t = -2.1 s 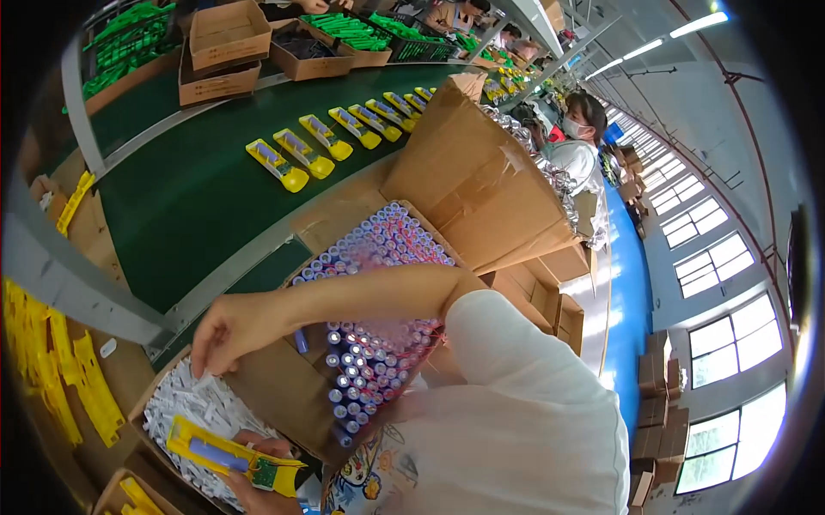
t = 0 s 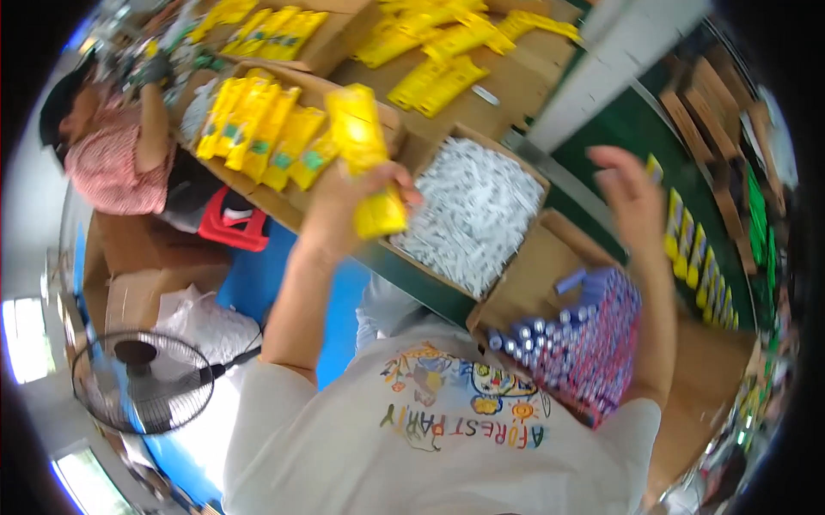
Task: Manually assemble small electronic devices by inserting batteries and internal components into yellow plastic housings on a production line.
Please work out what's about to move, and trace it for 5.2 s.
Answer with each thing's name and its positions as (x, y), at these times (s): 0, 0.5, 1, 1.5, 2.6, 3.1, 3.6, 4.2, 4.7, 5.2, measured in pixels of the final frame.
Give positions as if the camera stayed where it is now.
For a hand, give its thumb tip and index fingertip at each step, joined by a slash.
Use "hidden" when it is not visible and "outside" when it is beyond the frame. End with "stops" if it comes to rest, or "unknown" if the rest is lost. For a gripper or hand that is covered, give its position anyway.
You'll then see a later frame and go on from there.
yellow plastic housing: (365, 161) (501, 260) (498, 253) (510, 283) (455, 276) (362, 180) (444, 276) (484, 292) (488, 285) (591, 219)
purple cylindrical battery: hidden hidden hidden (525, 264) (455, 269) (448, 259) (440, 249) (491, 274) (497, 274) (603, 205)
small white plastic piece: hidden hidden hidden hidden hidden hidden (564, 198) (577, 234) (520, 252) (621, 165)
left hand: (389, 168)/(391, 161) (493, 277)/(506, 239) (491, 267)/(503, 239) (498, 292)/(520, 251) (458, 290)/(449, 236) (356, 222)/(363, 202) (434, 271)/(450, 268) (487, 299)/(499, 279) (497, 302)/(500, 274) (388, 192)/(392, 168)
right hand: (610, 175)/(604, 153) (519, 273)/(516, 257) (524, 285)/(531, 279) (528, 300)/(516, 280) (439, 241)/(443, 234) (453, 185)/(458, 174) (563, 208)/(555, 202) (576, 237)/(567, 221) (527, 269)/(539, 251) (636, 178)/(629, 165)

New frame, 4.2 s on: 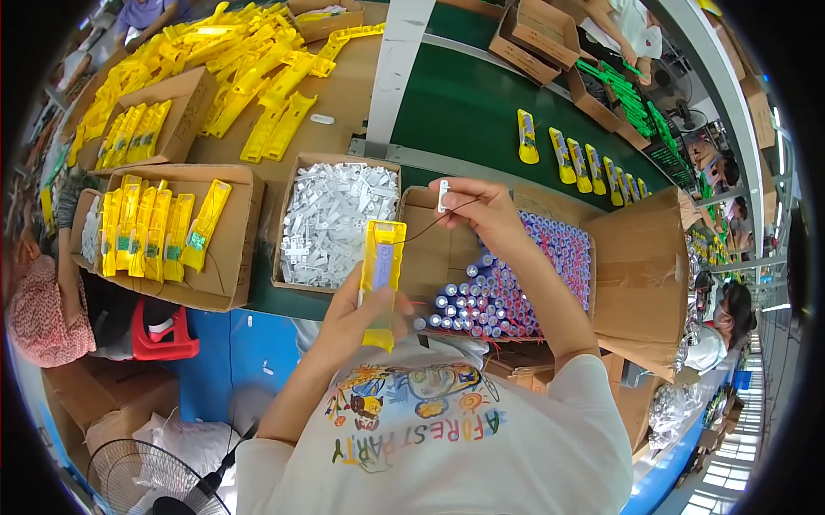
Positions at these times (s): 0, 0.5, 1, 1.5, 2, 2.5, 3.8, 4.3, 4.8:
yellow plastic housing: (380, 283) (381, 278) (455, 174) (508, 145) stops
yellow plastic housing: (206, 225) (206, 225) (206, 225) (254, 223) (400, 235) (401, 240) (313, 276) (362, 275) (372, 271)
purple cylindrical battery: (383, 267) (389, 265) (461, 162) hidden hidden hidden hidden hidden hidden
purple cylindrical battery: hidden hidden hidden hidden hidden hidden (303, 253) (354, 253) (365, 249)
small white plastic piece: (443, 196) (399, 235) (463, 120) hidden hidden hidden hidden hidden hidden
left hand: (388, 289)/(393, 268) (400, 288)/(394, 265) (266, 239)/(264, 218) (274, 251)/(272, 240) (417, 272)/(402, 223) (400, 254)/(394, 222) (316, 285)/(316, 253) (357, 268)/(363, 254) (370, 265)/(373, 251)
right hand: (443, 199)/(431, 190) (411, 246)/(415, 227) (481, 124)/(470, 117) (478, 124)/(470, 108) (427, 249)/(426, 236) (414, 268)/(421, 269) (371, 231)/(365, 225) (365, 197)/(359, 193) (372, 217)/(385, 217)

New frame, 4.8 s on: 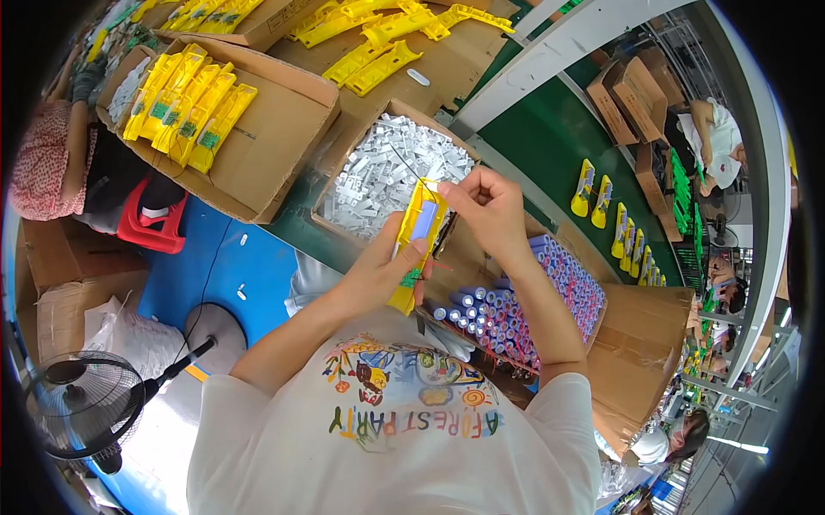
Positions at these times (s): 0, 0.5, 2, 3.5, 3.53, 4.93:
yellow plastic housing: (415, 246) (584, 152) (602, 188) stops
yellow plastic housing: hidden hidden (348, 149) (448, 237) (448, 236) (401, 242)
purple cylindrical battery: (423, 223) (593, 145) hidden hidden hidden hidden
left hand: (424, 240)/(426, 227) (166, 85)/(151, 74) (348, 140)/(360, 122) (431, 249)/(437, 219) (429, 248)/(435, 221) (400, 235)/(405, 222)
right hand: (440, 195)/(451, 200) (603, 132)/(602, 130) (471, 272)/(472, 248) (440, 279)/(450, 276) (438, 284)/(449, 282) (431, 178)/(421, 167)

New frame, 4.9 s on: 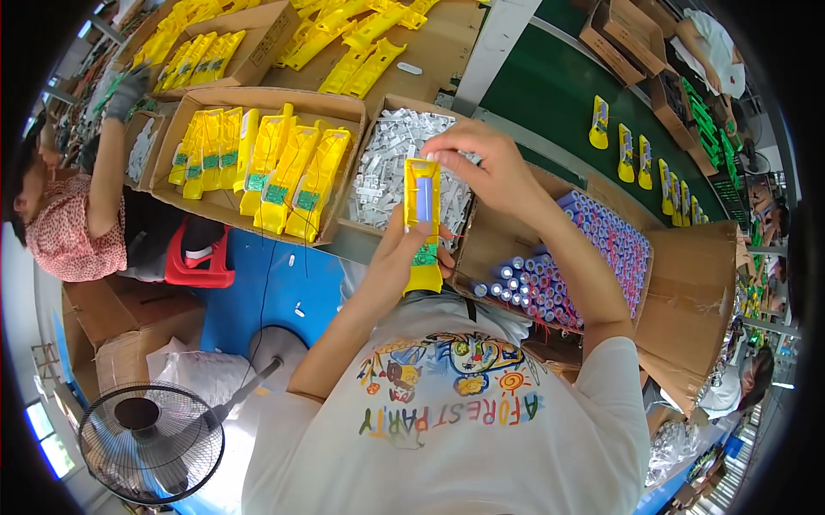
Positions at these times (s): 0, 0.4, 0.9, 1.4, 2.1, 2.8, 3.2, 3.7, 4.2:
yellow plastic housing: (423, 225) (432, 220) (590, 101) (598, 129) stops
yellow plastic housing: hidden hidden hidden (391, 176) (438, 207) (466, 223) (487, 229) (466, 235) (464, 228)
purple cylindrical battery: (424, 201) (433, 205) (598, 92) hidden hidden hidden hidden hidden hidden
purple cylindrical battery: hidden hidden hidden hidden hidden (513, 200) (520, 208) (520, 193) (479, 216)
left hand: (423, 220)/(428, 207) (436, 229)/(437, 206) (253, 171)/(239, 153) (382, 165)/(405, 145) (448, 225)/(451, 195) (469, 242)/(477, 207) (481, 236)/(491, 201) (475, 251)/(478, 211) (471, 247)/(475, 204)
right hand: (440, 158)/(428, 151) (440, 161)/(442, 131) (606, 78)/(603, 77) (469, 182)/(453, 147) (508, 228)/(516, 227) (521, 203)/(518, 189) (488, 248)/(498, 243) (520, 207)/(511, 188) (493, 234)/(478, 208)

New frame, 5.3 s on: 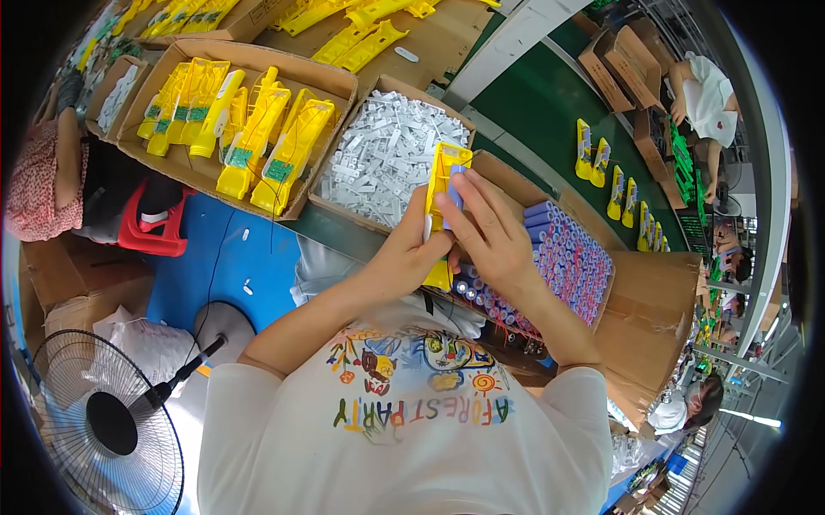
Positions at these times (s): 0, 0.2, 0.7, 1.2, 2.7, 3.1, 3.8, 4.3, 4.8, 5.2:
yellow plastic housing: (442, 215) (440, 213) (446, 218) (422, 210) (391, 216) (402, 212) (585, 152) stops
yellow plastic housing: (253, 143) (253, 143) (253, 143) (253, 143) (253, 143) (253, 143) (220, 144) (431, 180) (436, 208) (448, 225)
purple cylindrical battery: (455, 191) (471, 192) (477, 202) (425, 191) (394, 195) (406, 191) hidden hidden hidden hidden
small white plastic piece: hidden hidden hidden hidden (424, 133) (416, 156) hidden hidden hidden hidden
left hand: (454, 235)/(458, 194) (449, 237)/(452, 193) (456, 240)/(458, 195) (428, 239)/(428, 195) (391, 218)/(399, 195) (408, 209)/(412, 198) (230, 155)/(217, 116) (453, 229)/(442, 178) (436, 222)/(441, 195) (450, 244)/(457, 222)
right hand: (465, 225)/(447, 196) (485, 214)/(470, 199) (478, 206)/(489, 195) (419, 205)/(435, 190) (429, 125)/(423, 121) (425, 171)/(436, 177) (578, 113)/(582, 103) (469, 209)/(465, 193) (458, 252)/(472, 240) (509, 235)/(517, 231)

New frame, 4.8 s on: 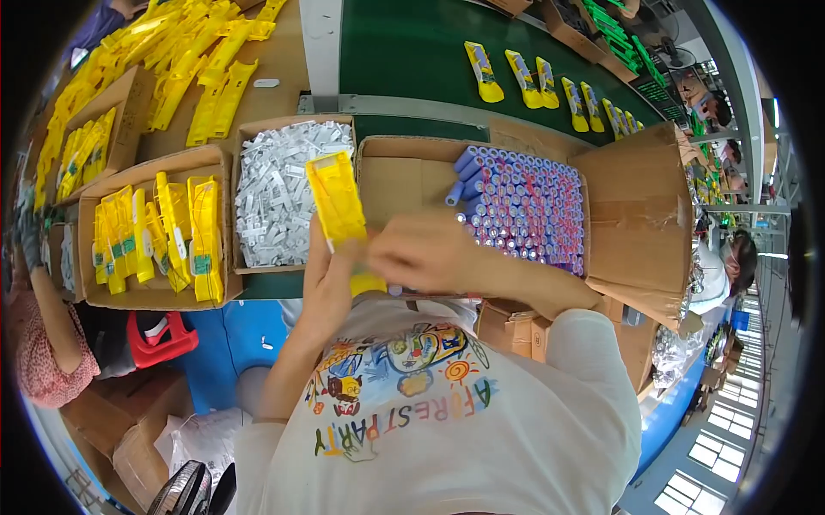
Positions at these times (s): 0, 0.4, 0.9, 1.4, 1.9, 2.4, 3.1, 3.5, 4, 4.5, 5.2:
yellow plastic housing: (343, 221) (367, 229) (373, 233) (370, 232) (363, 228) (239, 277) (294, 252) (352, 225) (489, 48) (464, 69) (464, 69)
yellow plastic housing: (205, 238) (205, 238) (205, 238) (205, 238) (205, 238) (205, 238) (205, 238) (205, 238) (205, 229) (294, 204) (312, 235)
purple cylindrical battery: hidden hidden hidden (435, 115) (365, 215) (223, 259) (291, 232) (349, 198) (492, 35) hidden hidden
small white plastic piece: hidden hidden hidden hidden hidden hidden (266, 202) (328, 154) hidden hidden hidden
left hand: (347, 237)/(343, 206) (374, 249)/(372, 223) (380, 253)/(377, 222) (382, 252)/(378, 216) (376, 249)/(360, 212) (249, 283)/(240, 253) (303, 253)/(302, 236) (359, 226)/(363, 196) (199, 259)/(178, 234) (322, 219)/(304, 185) (315, 246)/(319, 223)
right hand: (385, 253)/(390, 236) (451, 195)/(457, 186) (450, 178)/(446, 165) (430, 148)/(423, 129) (366, 225)/(379, 218) (283, 218)/(276, 213) (280, 190)/(255, 167) (339, 148)/(329, 144) (491, 15)/(485, 14) (354, 236)/(343, 224) (420, 306)/(405, 280)

